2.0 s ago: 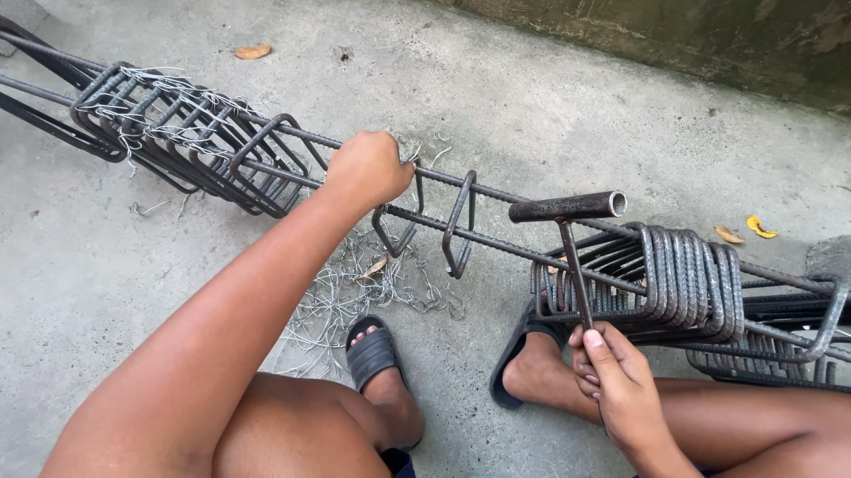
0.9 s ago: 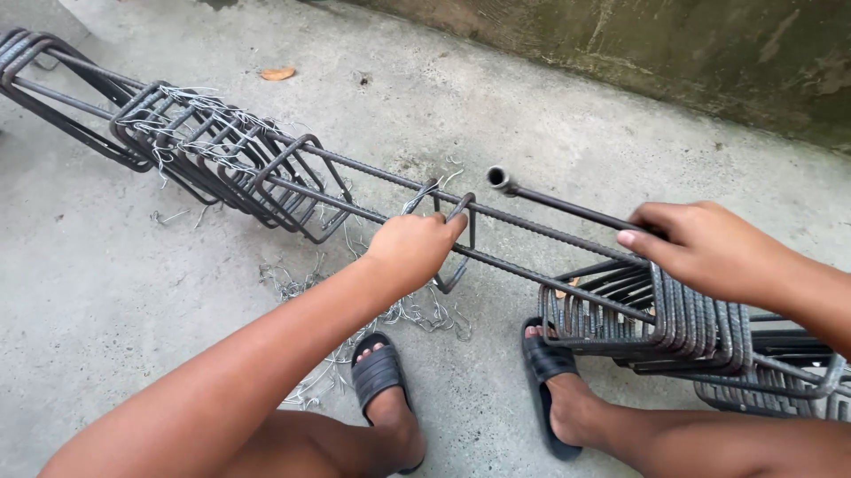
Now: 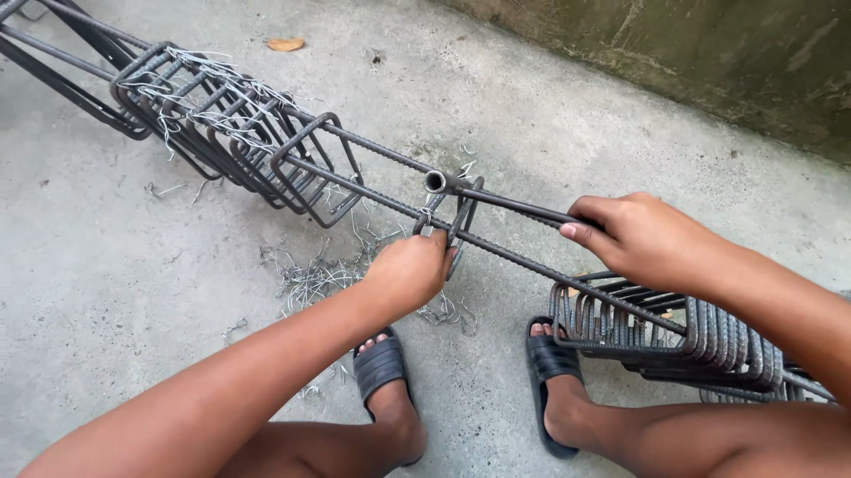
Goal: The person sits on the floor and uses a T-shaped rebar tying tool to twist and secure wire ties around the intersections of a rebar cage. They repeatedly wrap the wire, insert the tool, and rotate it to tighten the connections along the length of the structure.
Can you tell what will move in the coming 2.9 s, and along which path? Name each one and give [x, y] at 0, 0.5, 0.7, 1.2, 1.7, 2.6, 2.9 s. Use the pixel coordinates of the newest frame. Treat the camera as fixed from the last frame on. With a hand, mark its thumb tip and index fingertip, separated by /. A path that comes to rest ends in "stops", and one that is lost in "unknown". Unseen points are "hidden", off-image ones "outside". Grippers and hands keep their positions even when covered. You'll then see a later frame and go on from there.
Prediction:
T-shaped metal rebar tying tool: [485, 198] [496, 184] [500, 189] [550, 143] [560, 165] [553, 202] [525, 246]
right hand: [568, 230]/[576, 236] [581, 227]/[589, 236] [582, 227]/[593, 239] [604, 200]/[600, 226] [606, 211]/[607, 235] [607, 250]/[609, 270] [592, 282]/[602, 302]

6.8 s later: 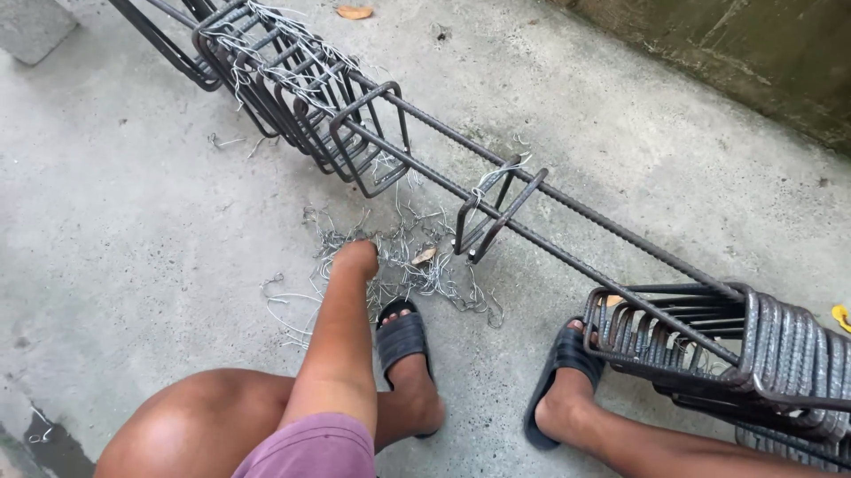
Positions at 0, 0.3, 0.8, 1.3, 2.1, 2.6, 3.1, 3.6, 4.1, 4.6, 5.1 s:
T-shaped metal rebar tying tool: hidden hidden hidden outside [831, 407] [824, 231] outside [818, 252] [754, 276] [795, 345] [773, 342]
folded silver tie wire: hidden hidden [362, 226] [404, 270] [575, 448] [601, 366] [782, 207] [752, 293] [670, 298] [696, 346] [678, 343]
left hand: [367, 259]/[369, 260] [362, 256]/[364, 258] [362, 228]/[362, 231] [480, 260]/[494, 295] [710, 283]/[711, 348] [783, 159]/[772, 248] [720, 230]/[687, 257] [700, 297]/[675, 296] [644, 294]/[616, 287] [665, 344]/[608, 321] [650, 338]/[603, 359]

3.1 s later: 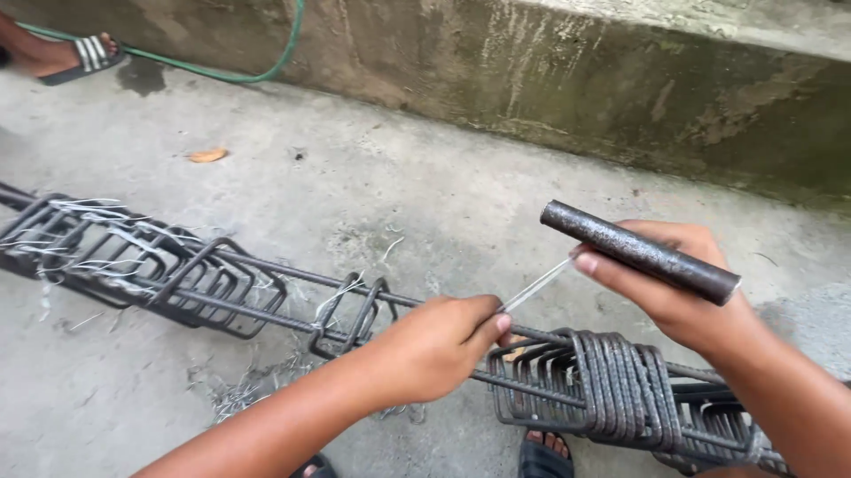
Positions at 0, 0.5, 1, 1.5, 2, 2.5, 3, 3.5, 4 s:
T-shaped metal rebar tying tool: [641, 256] [571, 316] [535, 351] [557, 421] [557, 411] [538, 378] [563, 354] [512, 341] [508, 355]
folded silver tie wire: [537, 285] [545, 360] [490, 385] [500, 441] [497, 434] [489, 411] [469, 397] [406, 370] [409, 371]
left hand: [501, 319]/[492, 343] [512, 374]/[500, 376] [470, 388]/[453, 382] [481, 444]/[437, 434] [476, 437]/[449, 468] [473, 419]/[456, 450] [425, 418]/[420, 449] [377, 415]/[381, 446] [386, 414]/[405, 427]
right hand: [590, 268]/[583, 253] [532, 325]/[552, 338] [499, 370]/[536, 371] [516, 474]/[547, 458] [521, 454]/[548, 439] [514, 416]/[531, 415] [524, 377]/[557, 393] [481, 356]/[501, 373] [515, 374]/[537, 374]

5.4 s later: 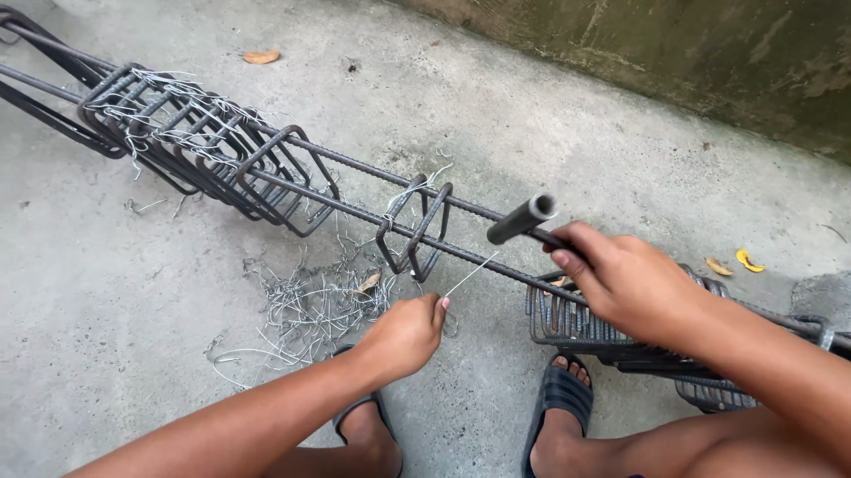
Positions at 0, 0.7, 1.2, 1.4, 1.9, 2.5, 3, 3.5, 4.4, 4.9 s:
T-shaped metal rebar tying tool: [537, 234] [540, 236] [523, 244] [533, 236] [541, 233] [537, 240] [541, 230] [537, 239] [595, 207] [607, 208]
folded silver tie wire: [468, 276] [470, 272] [467, 275] [470, 275] [472, 273] [471, 270] [469, 272] [464, 278] [570, 305] [608, 286]
left hand: [445, 304]/[437, 329] [448, 300]/[443, 333] [447, 300]/[442, 336] [447, 300]/[440, 334] [449, 302]/[442, 331] [447, 299]/[441, 330] [446, 299]/[442, 331] [439, 308]/[434, 339] [509, 318]/[486, 336] [545, 298]/[548, 284]
right hand: [562, 259]/[553, 247] [553, 260]/[543, 244] [544, 263]/[535, 250] [547, 259]/[538, 249] [550, 255]/[541, 240] [543, 261]/[533, 247] [548, 250]/[541, 240] [546, 255]/[539, 243] [576, 223]/[592, 257] [595, 212]/[623, 265]

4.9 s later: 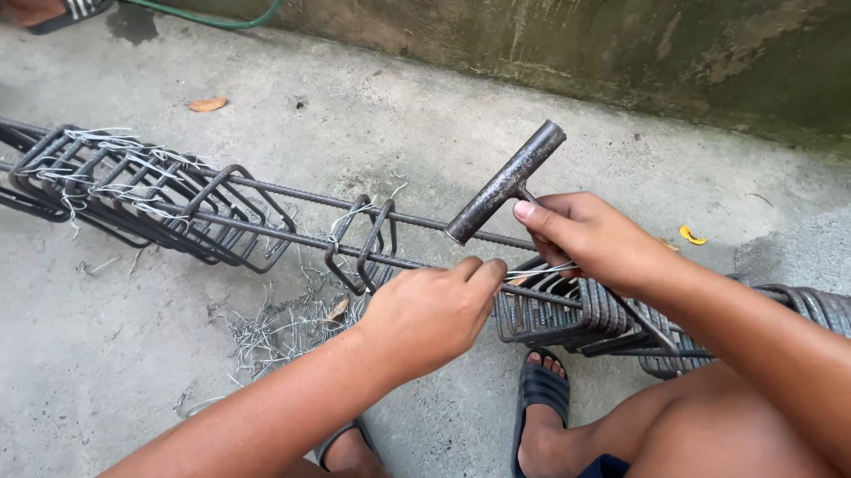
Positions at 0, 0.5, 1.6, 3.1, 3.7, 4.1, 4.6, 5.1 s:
T-shaped metal rebar tying tool: [528, 200] [526, 231] [502, 214] [560, 229] [593, 254] [601, 226] [447, 145] [430, 137]
folded silver tie wire: [539, 271] [553, 296] [527, 274] [363, 202] [362, 244] [361, 244] [362, 240] [306, 221]
left hand: [484, 291]/[486, 277] [515, 308]/[496, 306] [502, 281]/[485, 279] [369, 214]/[364, 214] [362, 251]/[357, 248] [361, 255]/[359, 247] [356, 250]/[351, 244] [307, 229]/[304, 229]
right hand: [518, 206]/[550, 250] [519, 238]/[551, 272] [510, 215]/[514, 250] [594, 244]/[596, 246] [666, 240]/[674, 241] [693, 222]/[681, 213] [510, 180]/[500, 171] [483, 169]/[476, 171]

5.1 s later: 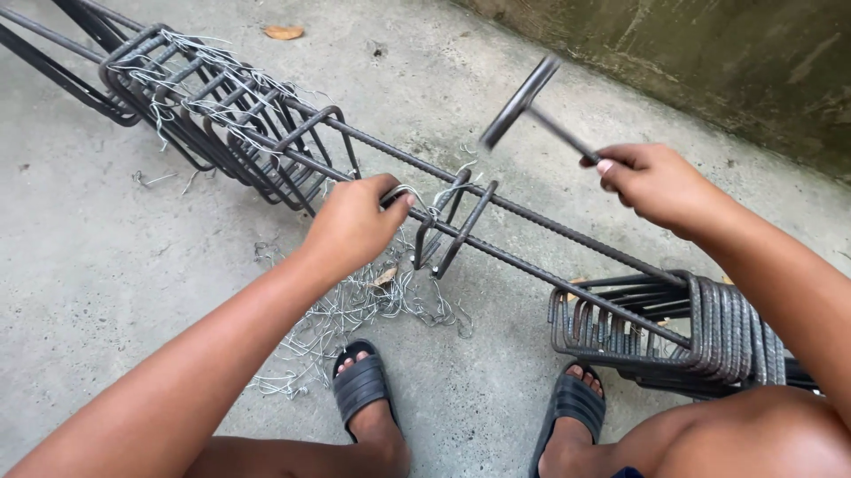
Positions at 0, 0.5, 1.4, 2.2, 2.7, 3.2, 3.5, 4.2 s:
T-shaped metal rebar tying tool: [549, 125] [544, 129] [596, 158] [615, 165] [620, 169] [622, 174] [634, 173] [630, 171]
folded silver tie wire: [403, 191] [404, 184] [455, 179] [443, 162] [438, 161] [410, 160] [387, 166] [367, 186]
left hand: [404, 200]/[396, 199] [409, 203]/[391, 210] [437, 188]/[427, 186] [436, 175]/[420, 176] [433, 171]/[419, 154] [406, 163]/[382, 152] [391, 175]/[363, 184] [378, 187]/[384, 222]
right hand: [604, 172]/[589, 172] [596, 173]/[575, 177] [653, 211]/[631, 209] [673, 220]/[653, 218] [681, 226]/[660, 222] [688, 232]/[671, 226] [699, 231]/[680, 228] [695, 230]/[674, 227]

